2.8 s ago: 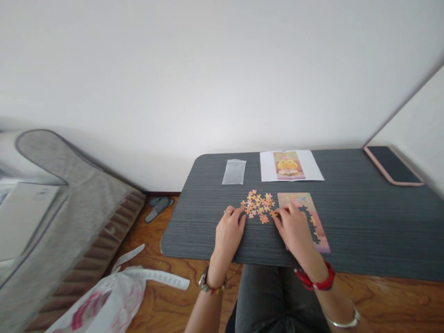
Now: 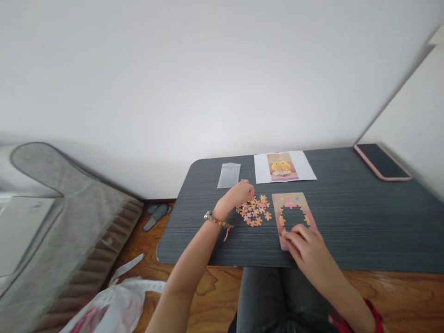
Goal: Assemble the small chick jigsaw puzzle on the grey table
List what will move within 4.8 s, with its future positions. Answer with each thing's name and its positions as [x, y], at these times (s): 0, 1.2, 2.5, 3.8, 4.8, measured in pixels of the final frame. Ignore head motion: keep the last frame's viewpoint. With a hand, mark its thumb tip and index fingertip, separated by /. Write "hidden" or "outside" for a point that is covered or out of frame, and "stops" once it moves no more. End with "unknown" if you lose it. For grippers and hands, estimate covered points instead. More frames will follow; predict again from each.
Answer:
yellow-orange jigsaw piece: [252, 197] [255, 195] [294, 221] [297, 209] [299, 211]
left hand: [250, 196]/[253, 199] [252, 195]/[257, 196] [284, 221]/[286, 220] [290, 208]/[289, 210] [293, 212]/[291, 212]
right hand: [286, 240]/[282, 240] [283, 235]/[279, 236] [303, 223]/[298, 223] [303, 210]/[300, 213] [309, 214]/[304, 215]

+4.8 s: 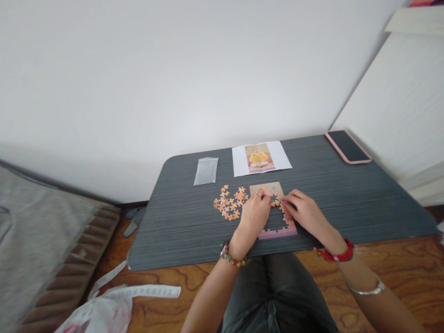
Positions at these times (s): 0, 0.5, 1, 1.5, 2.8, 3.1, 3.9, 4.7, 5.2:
yellow-orange jigsaw piece: [275, 201] [254, 207] [243, 215] [237, 216] [237, 216] hidden hidden hidden hidden
yellow and pink jigsaw piece: hidden hidden hidden [247, 191] [243, 191] [251, 203] [266, 208] [262, 200] [260, 200]
left hand: [269, 202]/[268, 202] [247, 209]/[247, 211] [237, 217]/[239, 219] [230, 218]/[230, 215] [226, 212]/[229, 203] [245, 208]/[250, 205] [263, 210]/[265, 209] [255, 205]/[257, 202] [255, 205]/[258, 204]
right hand: [284, 203]/[280, 204] [260, 206]/[259, 209] [248, 212]/[250, 217] [250, 192]/[248, 193] [243, 188]/[244, 190] [258, 200]/[257, 205] [271, 212]/[269, 211] [266, 201]/[267, 200] [265, 200]/[266, 201]

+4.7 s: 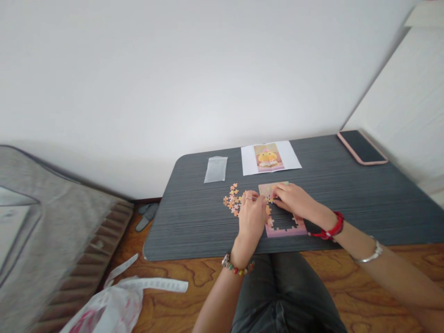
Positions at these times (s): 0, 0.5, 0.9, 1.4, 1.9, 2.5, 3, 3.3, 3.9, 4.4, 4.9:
left hand: [263, 203]/[265, 201] [264, 204]/[266, 202] [266, 207]/[269, 200] [264, 203]/[266, 202] [266, 205]/[270, 200] [224, 222]/[226, 214] [234, 222]/[236, 213] [234, 223]/[237, 214] [238, 222]/[240, 214] [236, 217]/[237, 210] [232, 216]/[234, 208]
right hand: [275, 200]/[276, 199] [273, 199]/[275, 200] [273, 199]/[274, 200] [276, 202]/[273, 202] [278, 203]/[272, 202] [280, 209]/[271, 204] [259, 217]/[256, 216] [257, 215]/[256, 216] [256, 216]/[256, 216] [260, 212]/[258, 212] [257, 207]/[257, 206]

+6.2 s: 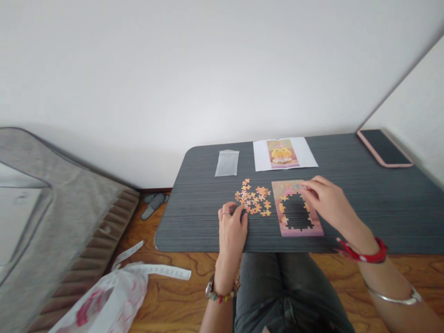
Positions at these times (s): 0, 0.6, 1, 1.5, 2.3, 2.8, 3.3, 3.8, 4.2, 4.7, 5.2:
yellow jigsaw piece: hidden hidden hidden hidden hidden hidden [258, 194] [259, 192] [267, 200] [279, 211] [295, 205]
orange-pink jigsaw piece: hidden [264, 191] [263, 190] [267, 190] [265, 181] stops
left hand: [243, 213]/[245, 206] [242, 213]/[244, 207] [242, 214]/[243, 207] [239, 213]/[240, 204] [245, 220]/[249, 209] [243, 200]/[245, 194] [243, 197]/[245, 197] [242, 196]/[244, 195] [262, 203]/[265, 203] [273, 211]/[277, 213] [291, 212]/[289, 206]
right hand: [302, 189]/[297, 189] [275, 204]/[272, 207] [266, 192]/[264, 190] [269, 193]/[269, 192] [261, 211]/[259, 211] [261, 196]/[260, 196] [261, 195]/[260, 198] [261, 190]/[261, 193] [269, 202]/[272, 203] [283, 208]/[280, 210] [301, 207]/[300, 211]

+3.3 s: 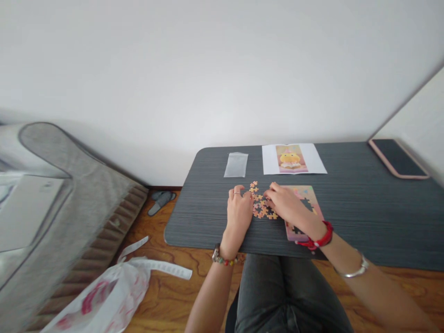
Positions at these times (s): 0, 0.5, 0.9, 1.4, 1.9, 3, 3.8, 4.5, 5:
yellow jigsaw piece: [265, 197] [267, 195] [274, 203] [287, 214] [304, 210] [305, 202] [298, 201] stops
left hand: [250, 199]/[252, 199] [249, 198]/[251, 197] [269, 205]/[272, 206] [281, 214]/[284, 216] [298, 216]/[296, 210] [296, 201]/[296, 203] [293, 208]/[291, 208] [301, 214]/[296, 206] [302, 214]/[295, 204]
right hand: [268, 198]/[267, 201] [268, 193]/[268, 196] [277, 205]/[280, 207] [291, 212]/[287, 214] [309, 211]/[308, 215] [310, 206]/[306, 205] [303, 201]/[301, 205] [306, 205]/[300, 206] [308, 208]/[298, 203]

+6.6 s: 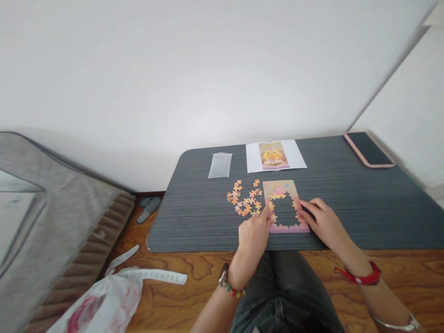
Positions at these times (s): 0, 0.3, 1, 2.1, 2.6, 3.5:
left hand: [270, 221]/[268, 207] [265, 222]/[261, 208] [238, 223]/[238, 215] [230, 221]/[230, 214] stops
right hand: [301, 212]/[296, 202] [301, 213]/[298, 202] [260, 216]/[258, 216] [264, 220]/[261, 220] [266, 211]/[265, 214] [271, 205]/[268, 207]

